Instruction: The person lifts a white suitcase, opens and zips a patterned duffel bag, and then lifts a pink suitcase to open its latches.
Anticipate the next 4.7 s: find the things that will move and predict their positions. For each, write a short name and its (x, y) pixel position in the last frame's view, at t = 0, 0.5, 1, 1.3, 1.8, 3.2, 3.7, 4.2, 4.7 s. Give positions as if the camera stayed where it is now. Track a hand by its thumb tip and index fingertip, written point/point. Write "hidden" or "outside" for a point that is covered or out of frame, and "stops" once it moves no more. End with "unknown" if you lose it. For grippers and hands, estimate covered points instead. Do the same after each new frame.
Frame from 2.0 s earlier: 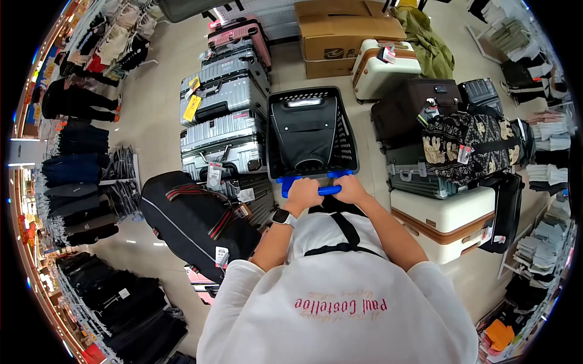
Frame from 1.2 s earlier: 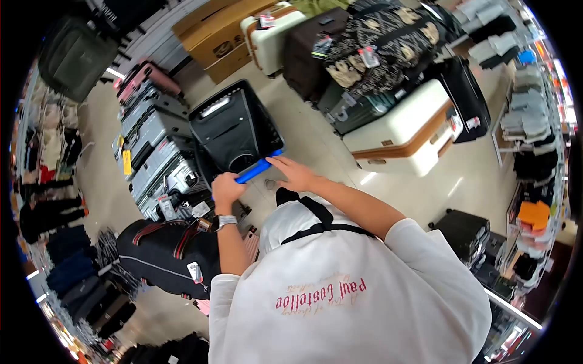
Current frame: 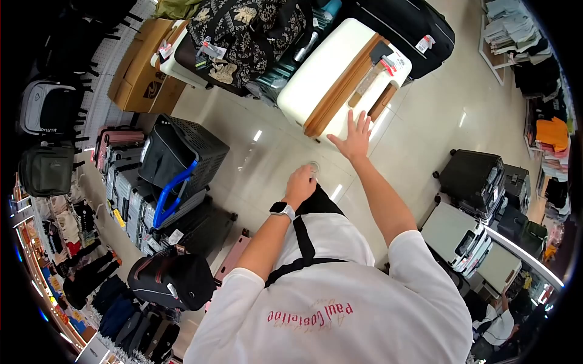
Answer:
large white suitcase with brown trim: (344, 84) (332, 122) (311, 159) (308, 164) (310, 166) (309, 169) (312, 171) (313, 175) (308, 179)
left hand: (314, 180)/(313, 169) (300, 176)/(288, 174) (271, 210)/(257, 212) (273, 218)/(260, 225) (272, 221)/(259, 226) (271, 217)/(257, 223) (277, 221)/(260, 225) (294, 227)/(270, 225) (281, 239)/(268, 231)
right hand: (329, 137)/(353, 110) (316, 192)/(327, 165) (330, 197)/(328, 188) (317, 199)/(312, 190) (321, 203)/(319, 195) (321, 207)/(322, 198) (325, 199)/(324, 193) (329, 206)/(330, 198) (329, 205)/(332, 197)

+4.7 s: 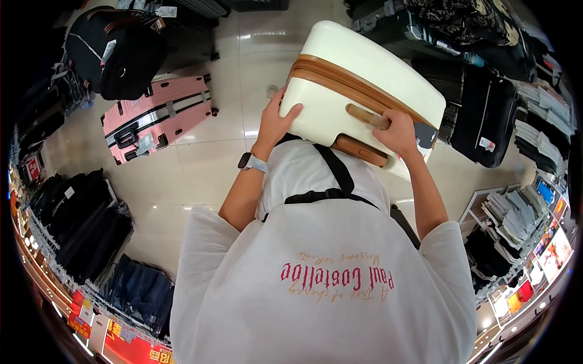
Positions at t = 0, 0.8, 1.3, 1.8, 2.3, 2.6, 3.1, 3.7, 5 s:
large white suitcase with brown trim: (364, 96) (375, 90) (384, 96) (387, 100) (387, 100) (392, 102) (434, 129) (444, 135) (394, 129)
left hand: (301, 104)/(288, 87) (317, 95)/(303, 82) (350, 135)/(351, 129) (357, 134)/(364, 128) (352, 135)/(365, 126) (357, 138)/(366, 128) (395, 175)/(398, 168) (419, 195)/(407, 179) (366, 148)/(342, 116)
right hand: (381, 130)/(389, 128) (379, 121)/(382, 115) (367, 146)/(370, 140) (371, 134)/(365, 131) (366, 134)/(364, 130) (371, 139)/(370, 138) (413, 184)/(407, 180) (439, 197)/(437, 204) (388, 162)/(393, 141)

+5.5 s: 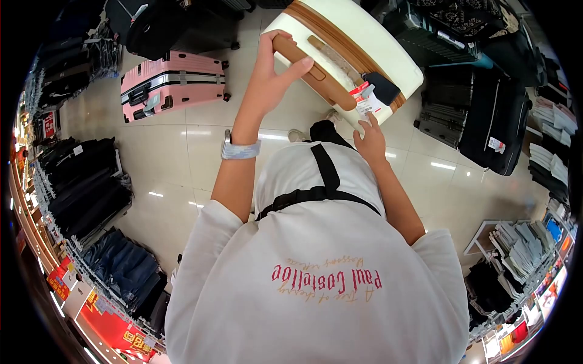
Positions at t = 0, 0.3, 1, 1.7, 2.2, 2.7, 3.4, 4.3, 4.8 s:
large white suitcase with brown trim: (346, 55) (342, 54) (361, 33) (358, 46) (355, 49) (340, 56) (348, 47) (418, 65) (434, 84)
left hand: (310, 61)/(290, 35) (331, 65)/(329, 49) (312, 80)/(318, 72) (326, 78)/(337, 61) (333, 65)/(339, 60) (324, 80)/(327, 74) (328, 85)/(331, 79) (406, 94)/(406, 91) (431, 113)/(432, 103)
right hand: (357, 132)/(360, 122) (361, 127)/(363, 120) (367, 115)/(367, 115) (365, 122)/(365, 120) (376, 122)/(379, 123) (373, 104)/(383, 106) (332, 88)/(338, 74) (410, 95)/(411, 88) (434, 113)/(435, 109)

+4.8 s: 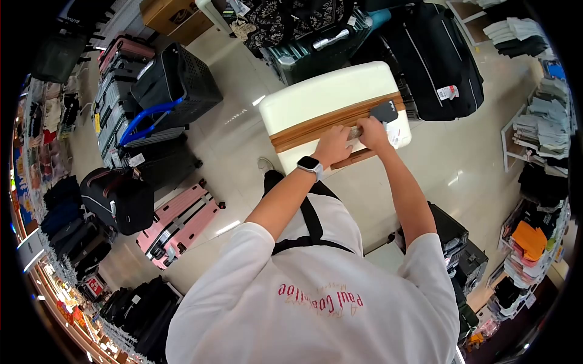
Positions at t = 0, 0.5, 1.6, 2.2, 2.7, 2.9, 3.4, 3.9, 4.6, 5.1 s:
black shopping basket cart with blue handle: (175, 86) (175, 86) (175, 86) (172, 86) (180, 90) (185, 92) (186, 85) (181, 77) (171, 62) (168, 64)
large white suitcase with brown trim: (335, 120) (350, 104) (331, 89) (286, 40) stops
left hand: (352, 147)/(349, 135) (323, 138)/(302, 105) (292, 123)/(295, 100) (134, 110)/(135, 113) (154, 102)/(155, 112) (165, 100)/(167, 110) (166, 90)/(168, 94) (151, 98)/(152, 106) (140, 86)/(143, 90) (145, 97)/(146, 98)
right hand: (362, 133)/(360, 128) (382, 115)/(378, 108) (337, 122)/(346, 126) (294, 111)/(300, 103) (226, 99)/(228, 99) (192, 92)/(197, 93) (174, 94)/(183, 91) (157, 98)/(167, 95) (150, 84)/(155, 79) (158, 88)/(161, 87)

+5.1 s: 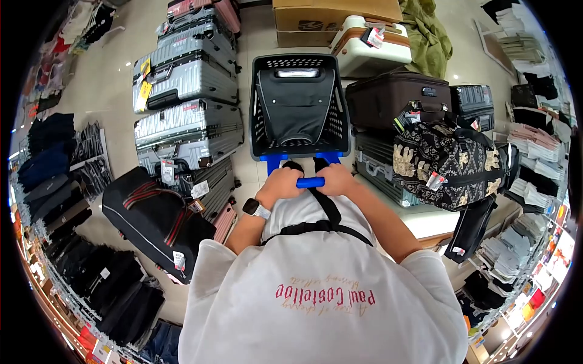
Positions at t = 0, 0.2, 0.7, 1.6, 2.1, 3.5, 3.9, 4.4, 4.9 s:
black shopping basket cart with blue handle: (299, 107) (299, 99) (303, 79) (310, 76) stops
black elephant-patterned duffel bag: (448, 164) (448, 164) (448, 164) (459, 165) stops
left hand: (304, 188)/(299, 184) (302, 177)/(298, 173) (298, 149)/(291, 142) (443, 178)/(432, 177) (445, 169)/(433, 164) (442, 172)/(430, 175) (445, 173)/(434, 175) (443, 169)/(433, 172) (476, 173)/(480, 157)
right hand: (322, 187)/(323, 184) (322, 177)/(324, 174) (345, 144)/(349, 126) (464, 178)/(456, 193) (445, 181)/(447, 185) (447, 174)/(452, 166) (448, 175)/(452, 171) (466, 172)/(466, 176) (488, 177)/(486, 181)

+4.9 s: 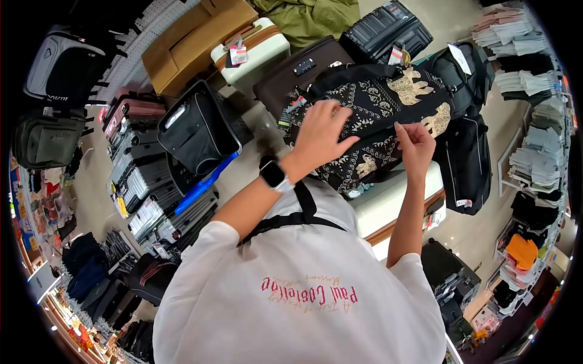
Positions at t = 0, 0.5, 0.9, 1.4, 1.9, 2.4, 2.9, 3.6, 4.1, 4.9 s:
black elephant-patterned duffel bag: (373, 123) (377, 129) (380, 129) (381, 129) (378, 132) (364, 129) (358, 130) (363, 126) (364, 128) (359, 130)
left hand: (357, 139)/(349, 115) (344, 103)/(338, 101) (349, 93)/(339, 92) (338, 67)/(329, 70) (339, 78)/(329, 77) (325, 74)/(320, 72) (306, 73)/(303, 72) (315, 94)/(326, 87) (328, 130)/(330, 121) (364, 121)/(357, 116)
right hand: (399, 125)/(400, 131) (449, 105)/(449, 112) (403, 128)/(405, 125) (421, 173)/(420, 185) (403, 165)/(408, 176) (351, 113)/(349, 101) (361, 132)/(360, 125) (322, 126)/(325, 124) (340, 130)/(342, 124) (401, 106)/(404, 107)

